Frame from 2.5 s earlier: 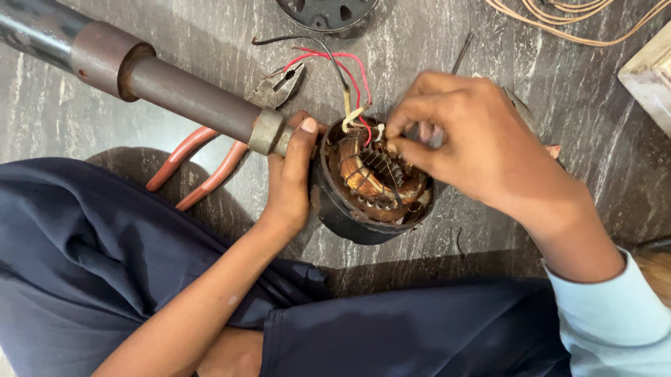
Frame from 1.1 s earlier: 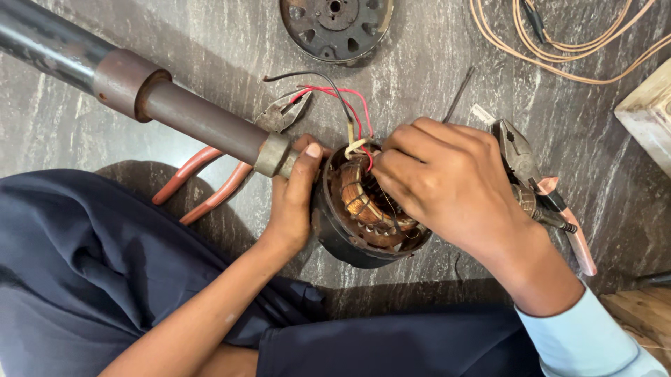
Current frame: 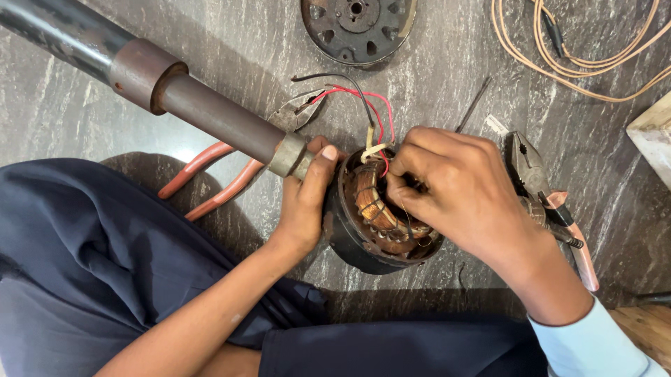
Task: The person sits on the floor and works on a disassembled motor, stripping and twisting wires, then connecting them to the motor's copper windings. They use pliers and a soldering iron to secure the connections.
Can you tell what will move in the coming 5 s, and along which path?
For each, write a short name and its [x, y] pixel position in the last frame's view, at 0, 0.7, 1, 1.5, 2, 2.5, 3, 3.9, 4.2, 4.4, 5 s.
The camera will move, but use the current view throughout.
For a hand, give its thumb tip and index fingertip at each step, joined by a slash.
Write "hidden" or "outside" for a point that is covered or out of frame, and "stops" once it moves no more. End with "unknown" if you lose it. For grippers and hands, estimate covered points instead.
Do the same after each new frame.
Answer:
thin copper wire strand: [406, 213] [401, 210] [395, 199] [394, 199] [394, 199] [389, 200] stops
right hand: [393, 183]/[408, 175] [397, 193]/[395, 178] [409, 192]/[397, 170] [402, 182]/[402, 165] [393, 167]/[402, 155] [393, 177]/[383, 154] [393, 180]/[400, 158] [405, 194]/[391, 177] stops

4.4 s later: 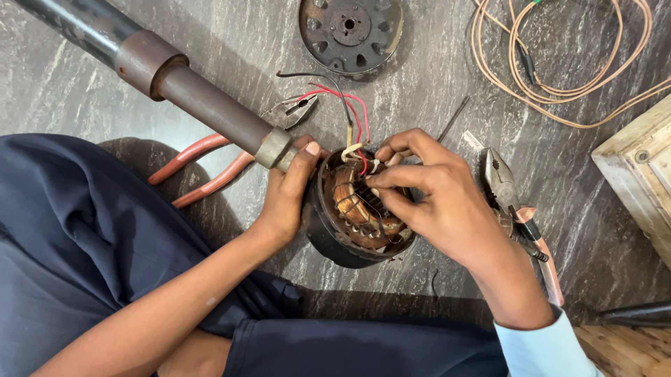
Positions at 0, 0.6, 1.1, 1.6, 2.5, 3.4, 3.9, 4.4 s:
right hand: [382, 197]/[370, 182] [379, 193]/[367, 178] [381, 196]/[371, 179] [386, 194]/[370, 177] [388, 197]/[368, 177] [389, 199]/[369, 179] [380, 180]/[374, 157] [369, 182]/[369, 158]

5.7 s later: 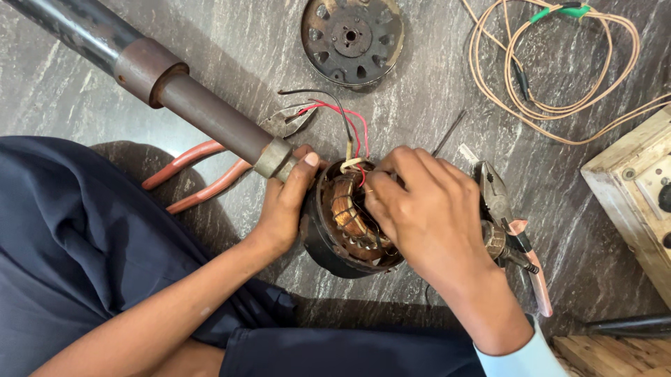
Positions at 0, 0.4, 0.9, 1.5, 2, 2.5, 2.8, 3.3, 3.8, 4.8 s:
thin copper wire strand: hidden hidden [376, 199] [365, 210] [369, 201] [363, 205] [363, 206] [364, 207] [394, 195] [393, 177]
right hand: [369, 194]/[378, 185] [370, 197]/[379, 186] [381, 193]/[389, 183] [370, 195]/[384, 190] [375, 207]/[377, 191] [369, 195]/[384, 180] [370, 201]/[388, 196] [374, 206]/[382, 197] [407, 192]/[398, 180] [399, 175]/[403, 167]

